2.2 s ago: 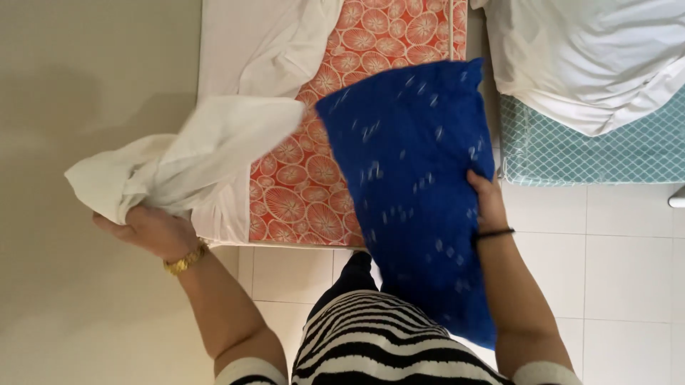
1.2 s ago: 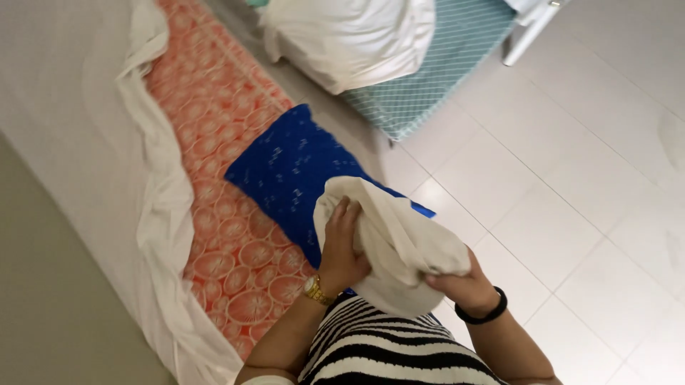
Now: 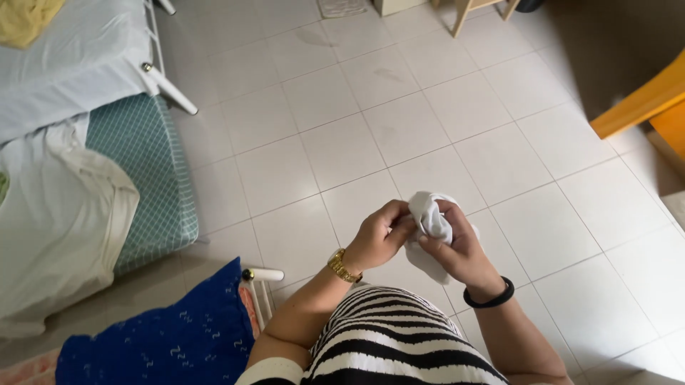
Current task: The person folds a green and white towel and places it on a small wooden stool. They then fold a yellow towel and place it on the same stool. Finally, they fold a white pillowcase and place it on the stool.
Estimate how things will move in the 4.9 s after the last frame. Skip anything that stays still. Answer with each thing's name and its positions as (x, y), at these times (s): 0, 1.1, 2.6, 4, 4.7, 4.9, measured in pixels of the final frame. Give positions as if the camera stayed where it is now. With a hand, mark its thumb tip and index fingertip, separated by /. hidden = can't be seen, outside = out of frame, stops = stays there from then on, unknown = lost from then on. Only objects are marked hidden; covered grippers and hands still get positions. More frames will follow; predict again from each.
white pillowcase: (431, 227) (451, 259) (538, 139) (566, 69) (557, 39) (557, 31)
left hand: (416, 230)/(417, 214) (443, 307)/(442, 283) (502, 142)/(497, 129) (612, 17)/(631, 8) outside outside
right hand: (426, 236)/(428, 204) (476, 307)/(478, 284) (634, 137)/(636, 127) (521, 119)/(526, 101) (666, 87)/(673, 77) outside

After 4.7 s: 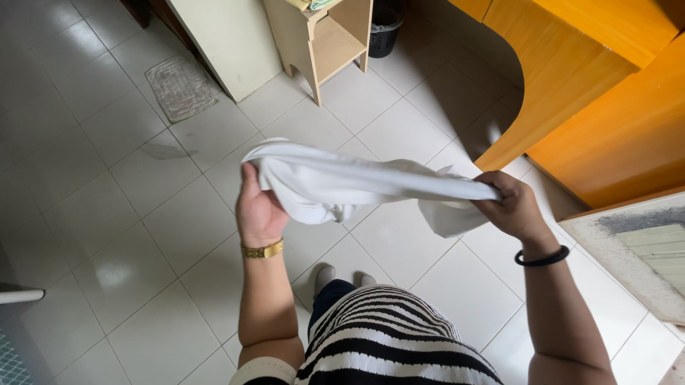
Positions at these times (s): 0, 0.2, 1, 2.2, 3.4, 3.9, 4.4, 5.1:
white pillowcase: (364, 184) (358, 184) (438, 180) (407, 215) (411, 119) (387, 165) (435, 169) (380, 131)
left hand: (243, 165)/(276, 146) (208, 163)/(243, 137) (262, 210)/(279, 195) (390, 211)/(387, 189) (289, 74)/(296, 74) (331, 180)/(335, 181) (296, 121)/(307, 125) (284, 114)/(286, 127)
right hand: (473, 196)/(474, 184) (499, 188)/(498, 177) (577, 217)/(594, 196) (429, 216)/(443, 197) (571, 94)/(565, 95) (483, 199)/(478, 191) unknown

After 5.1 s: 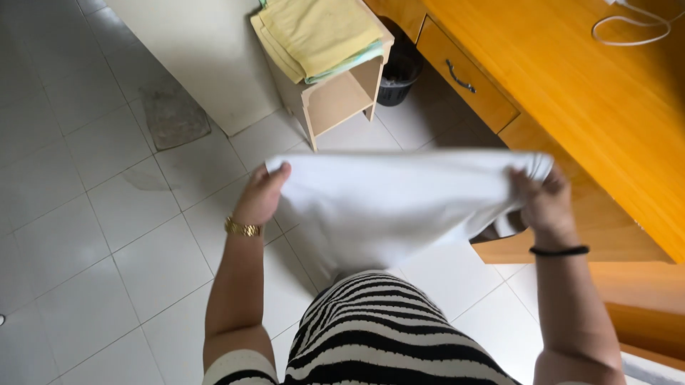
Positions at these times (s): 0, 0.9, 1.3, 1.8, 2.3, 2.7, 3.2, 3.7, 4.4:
white pillowcase: (396, 203) (394, 168) (408, 186) (380, 219) (365, 199) (354, 162) (369, 245) (335, 175) (383, 131)
left hand: (287, 169)/(289, 182) (213, 131)/(221, 119) (208, 189)/(217, 173) (303, 183)/(304, 168) (354, 194)/(356, 194) (301, 141)/(308, 134) (328, 231)/(332, 231) (360, 202)/(374, 183) (231, 112)/(239, 103)
right hand: (515, 177)/(519, 169) (608, 123)/(592, 137) (623, 210)/(624, 209) (489, 211)/(498, 179) (400, 192)/(398, 152) (432, 146)/(420, 137) (417, 239)/(407, 233) (375, 205)/(365, 187) (523, 101)/(520, 91)

